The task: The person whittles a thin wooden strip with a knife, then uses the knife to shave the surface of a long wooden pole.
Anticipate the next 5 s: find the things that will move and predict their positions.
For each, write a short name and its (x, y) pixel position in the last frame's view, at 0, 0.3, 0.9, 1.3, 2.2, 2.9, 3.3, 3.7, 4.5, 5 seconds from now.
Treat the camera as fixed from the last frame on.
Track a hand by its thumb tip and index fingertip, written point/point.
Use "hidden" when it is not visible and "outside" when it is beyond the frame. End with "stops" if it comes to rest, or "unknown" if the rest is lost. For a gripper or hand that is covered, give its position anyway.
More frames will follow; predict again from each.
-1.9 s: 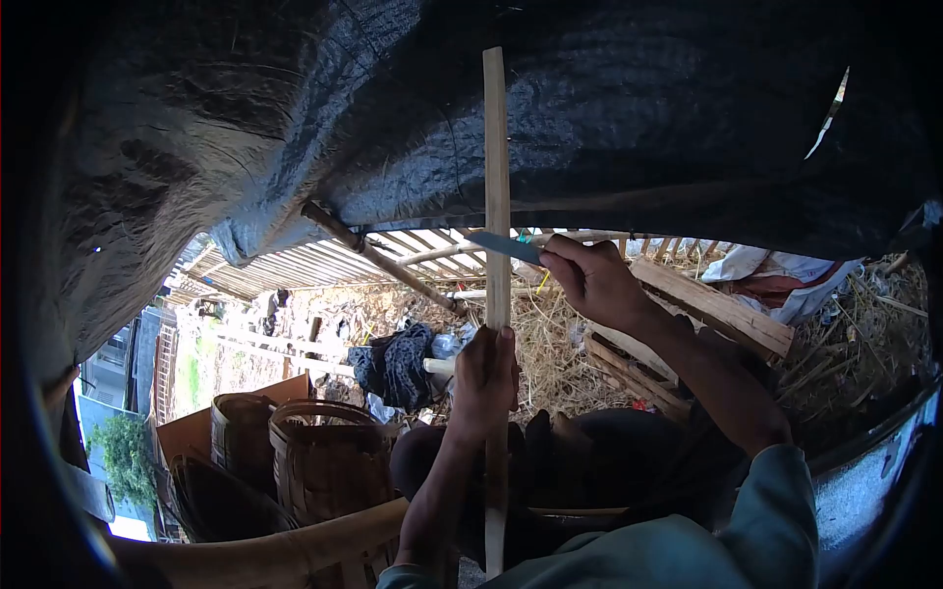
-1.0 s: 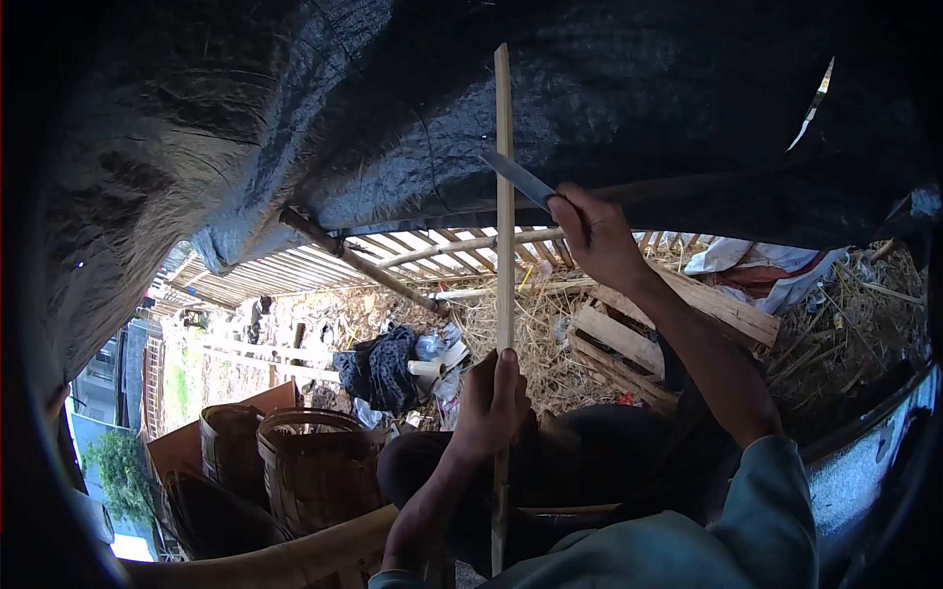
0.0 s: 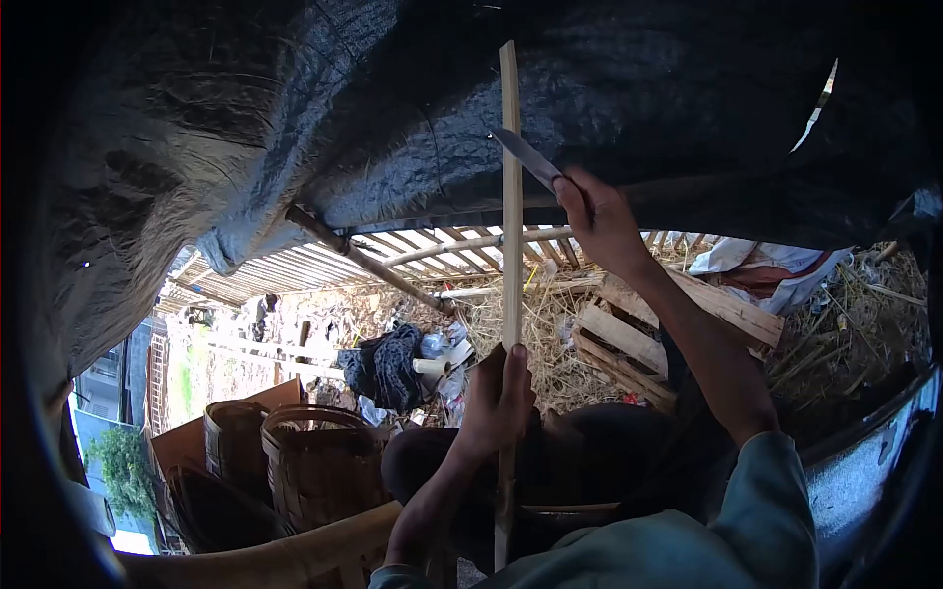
long thin bamboo strip: (513, 302) (502, 301) (483, 300) (507, 300) (533, 304) (525, 307) (524, 306) (517, 297) (512, 319) (508, 307)
knife with pink handle: (547, 174) (532, 196) (514, 249) (515, 254) (540, 235) (596, 171) (543, 246) (518, 309) (540, 221) (521, 324)
left hand: (516, 344)/(523, 377) (507, 342)/(516, 372) (467, 324)/(488, 371) (497, 329)/(509, 369) (528, 340)/(541, 377) (517, 345)/(530, 384) (519, 341)/(531, 379) (516, 332)/(531, 360) (514, 343)/(523, 379) (513, 342)/(521, 370)
right hand: (554, 188)/(557, 196) (545, 210)/(553, 217) (532, 264)/(533, 250) (528, 267)/(540, 253) (550, 249)/(559, 230) (603, 174)/(616, 197) (553, 256)/(567, 249) (531, 320)/(543, 301) (553, 231)/(561, 233) (528, 332)/(542, 306)

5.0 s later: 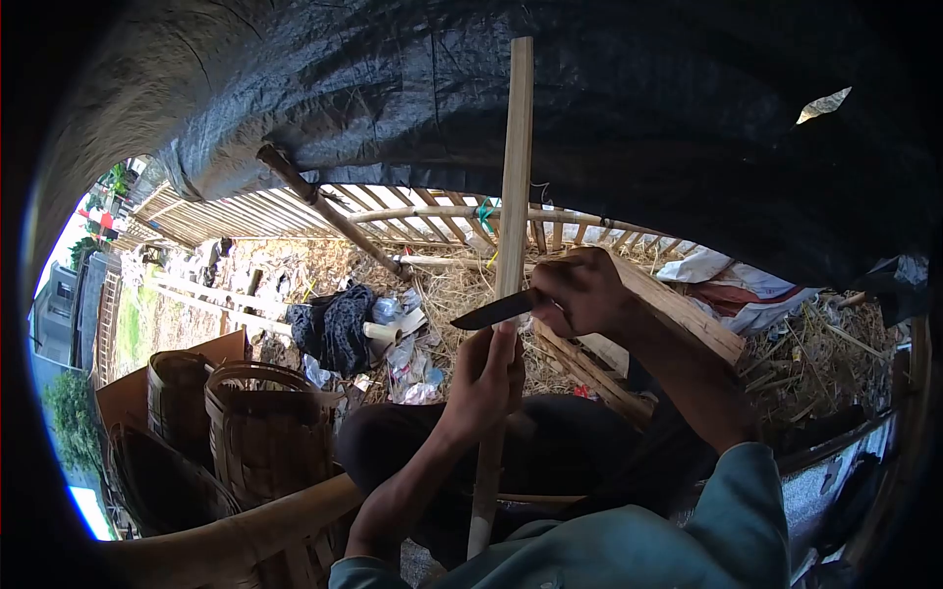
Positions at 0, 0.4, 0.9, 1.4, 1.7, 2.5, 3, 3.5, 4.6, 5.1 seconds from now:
long thin bamboo strip: (508, 283) (536, 302) (549, 308) (522, 301) (504, 307) (513, 310) (499, 301) (534, 306) (508, 301) (496, 297)
knife with pink handle: (517, 303) (571, 203) (609, 154) (580, 212) (530, 288) (551, 202) (515, 262) (566, 200) (505, 283) (490, 314)
left hand: (508, 322)/(512, 355) (535, 337)/(538, 374) (545, 343)/(547, 377) (523, 324)/(529, 335) (508, 309)/(519, 321) (510, 316)/(526, 347) (493, 307)/(514, 339) (533, 329)/(540, 359) (509, 315)/(509, 325) (492, 326)/(511, 326)
right hand: (524, 314)/(542, 287) (575, 209)/(577, 210) (612, 153)/(616, 191) (583, 219)/(585, 223) (542, 296)/(553, 291) (551, 215)/(559, 216) (523, 272)/(531, 269) (562, 209)/(564, 213) (516, 287)/(524, 282) (493, 329)/(520, 305)

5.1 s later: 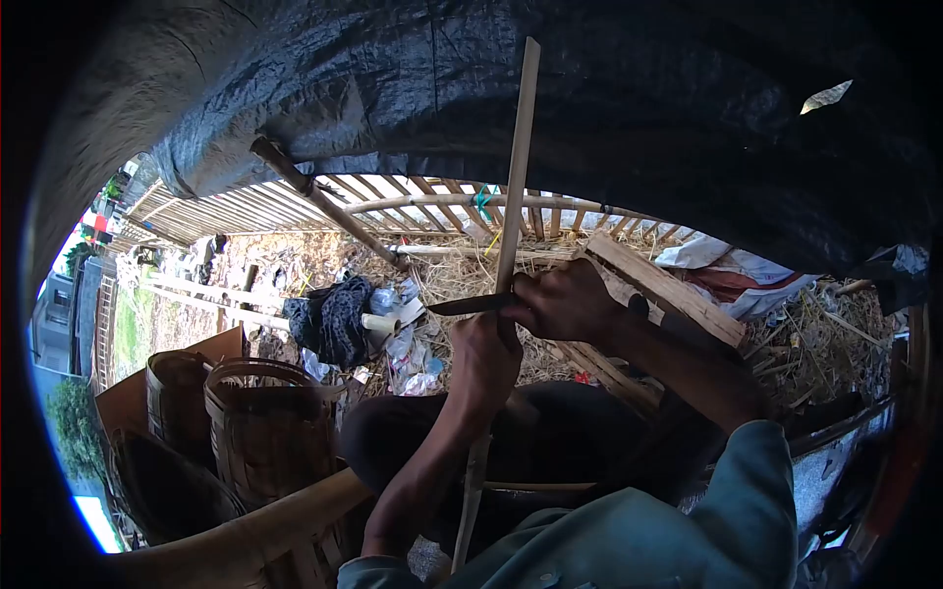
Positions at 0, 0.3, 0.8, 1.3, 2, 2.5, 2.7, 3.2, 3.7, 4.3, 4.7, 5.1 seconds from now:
long thin bamboo strip: (504, 284) (511, 286) (514, 291) (517, 289) (504, 285) (522, 298) (537, 313) (546, 316) (560, 303) (560, 315) (578, 319) (560, 326)
knife with pink handle: (497, 302) (534, 204) (505, 270) (522, 208) (530, 232) (548, 204) (573, 162) (664, 123) (614, 157) (597, 166) (619, 163) (692, 124)
left hand: (500, 314)/(519, 313) (517, 307)/(511, 326) (523, 301)/(516, 314) (523, 310)/(516, 316) (511, 307)/(505, 309) (529, 321)/(519, 330) (539, 342)/(532, 346) (543, 360)/(536, 360) (554, 343)/(549, 358) (575, 283)/(583, 284) (583, 340)/(580, 323) (565, 341)/(561, 328)
right hand: (501, 316)/(526, 292) (533, 211)/(551, 199) (518, 277)/(541, 261) (530, 220)/(556, 222) (542, 239)/(560, 231) (558, 212)/(576, 214) (586, 170)/(600, 181) (671, 129)/(677, 161) (621, 172)/(627, 187) (610, 177)/(613, 188) (632, 164)/(634, 165) (709, 122)/(682, 152)

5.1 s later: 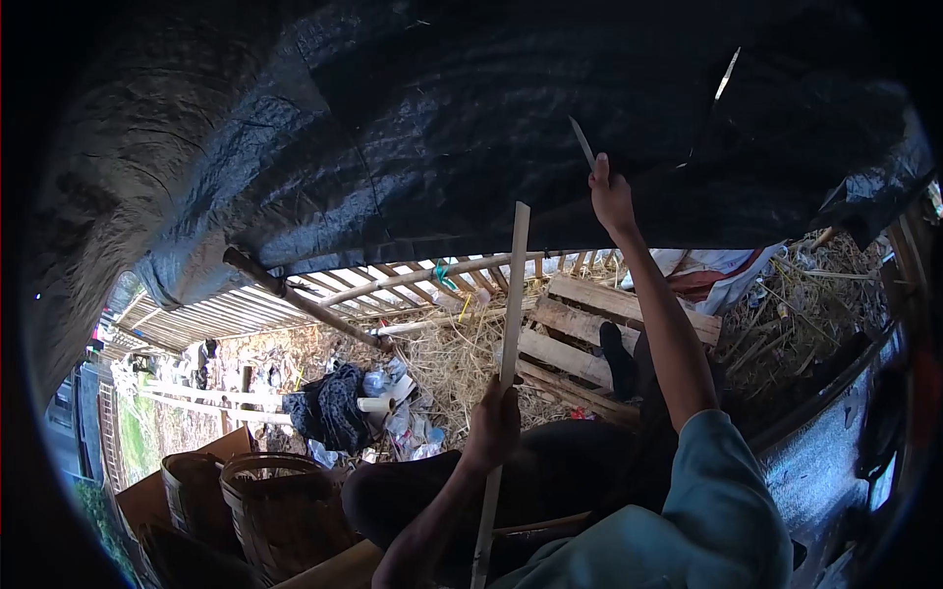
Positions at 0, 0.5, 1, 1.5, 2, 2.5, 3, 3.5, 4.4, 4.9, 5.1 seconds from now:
long thin bamboo strip: (507, 375) (506, 374) (501, 385) (527, 395) (460, 378) (466, 399) (459, 413) (455, 427) (414, 414) (423, 414) (423, 413)
knife with pink handle: (591, 158) (528, 219) (510, 201) (547, 189) (483, 269) (458, 368) (451, 352) (440, 333) (437, 380) (440, 389) (440, 388)
left hand: (513, 387)/(510, 377) (515, 382)/(511, 381) (495, 384)/(514, 391) (516, 497)/(531, 509) (466, 405)/(487, 427) (448, 405)/(485, 423) (482, 490)/(486, 487) (477, 507)/(485, 511) (430, 471)/(449, 485) (415, 464)/(446, 486) (415, 464)/(444, 484)
right hand: (604, 151)/(590, 186) (508, 246)/(528, 259) (491, 241)/(515, 242) (521, 216)/(542, 222) (491, 282)/(509, 291) (465, 383)/(480, 365) (449, 388)/(458, 379) (438, 375)/(450, 369) (454, 381)/(457, 381) (454, 392)/(456, 392) (454, 390)/(458, 394)

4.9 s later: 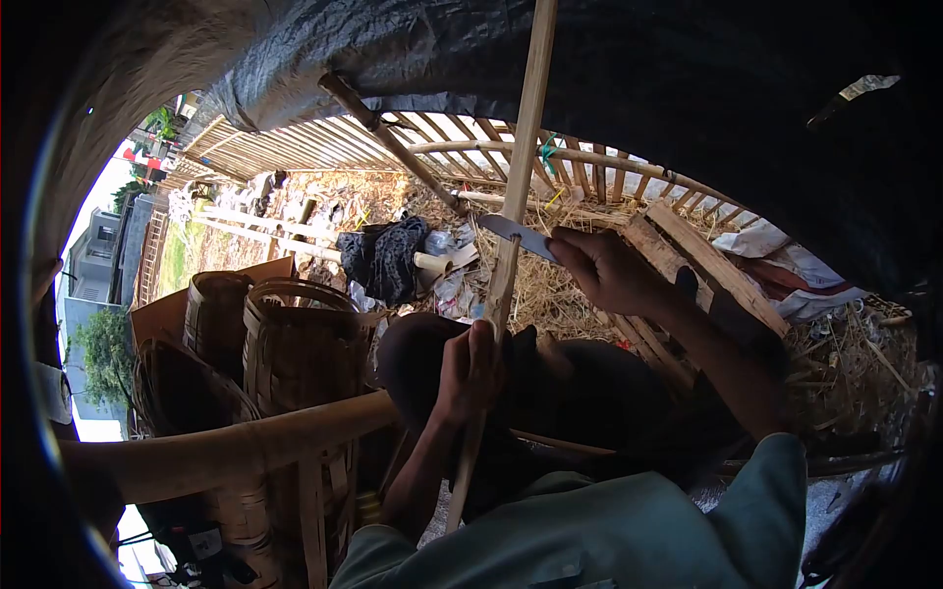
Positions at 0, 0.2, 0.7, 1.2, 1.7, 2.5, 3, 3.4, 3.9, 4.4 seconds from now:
long thin bamboo strip: (505, 268) (504, 268) (505, 269) (505, 268) (505, 268) (528, 272) (550, 425) (463, 522) (592, 518) (642, 587)
knife with pink handle: (538, 244) (539, 244) (543, 248) (540, 241) (538, 239) (612, 183) (627, 224) (694, 255) (890, 248) (851, 420)
left hand: (474, 322)/(495, 361) (473, 323)/(493, 358) (482, 320)/(495, 360) (482, 321)/(497, 361) (481, 325)/(496, 360) (511, 392)/(511, 388) (561, 442)/(543, 436) (531, 519)/(493, 508) (626, 561)/(629, 542) outside
right hand: (555, 253)/(553, 256) (556, 251)/(554, 259) (558, 241)/(584, 279) (557, 247)/(561, 258) (554, 245)/(572, 243) (595, 211)/(614, 178) (629, 222)/(613, 197) (674, 255)/(679, 226) (888, 245)/(884, 219) (844, 421)/(862, 412)

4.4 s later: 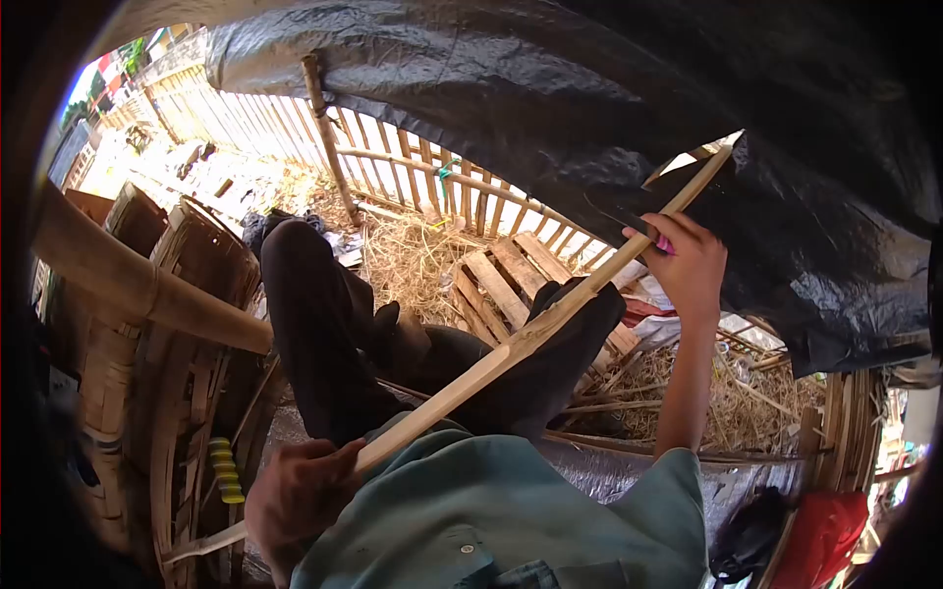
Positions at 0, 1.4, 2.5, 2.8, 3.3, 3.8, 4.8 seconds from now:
long thin bamboo strip: (494, 365) (499, 177) (400, 210) (376, 212) (358, 223) (366, 222) (377, 221)
knife with pink handle: (645, 236) (735, 435) (446, 226) (388, 198) (396, 237) (408, 262) (416, 251)
left hand: (358, 482)/(363, 446) (701, 441)/(698, 437) (369, 143)/(381, 157) (311, 101)/(326, 109) (308, 111)/(318, 125) (332, 110)/(344, 121) (353, 109)/(355, 121)
right hand: (641, 240)/(651, 225) (718, 430)/(732, 432) (422, 242)/(451, 264) (383, 209)/(383, 231) (392, 234)/(413, 237) (399, 287)/(412, 273) (419, 255)/(444, 244)

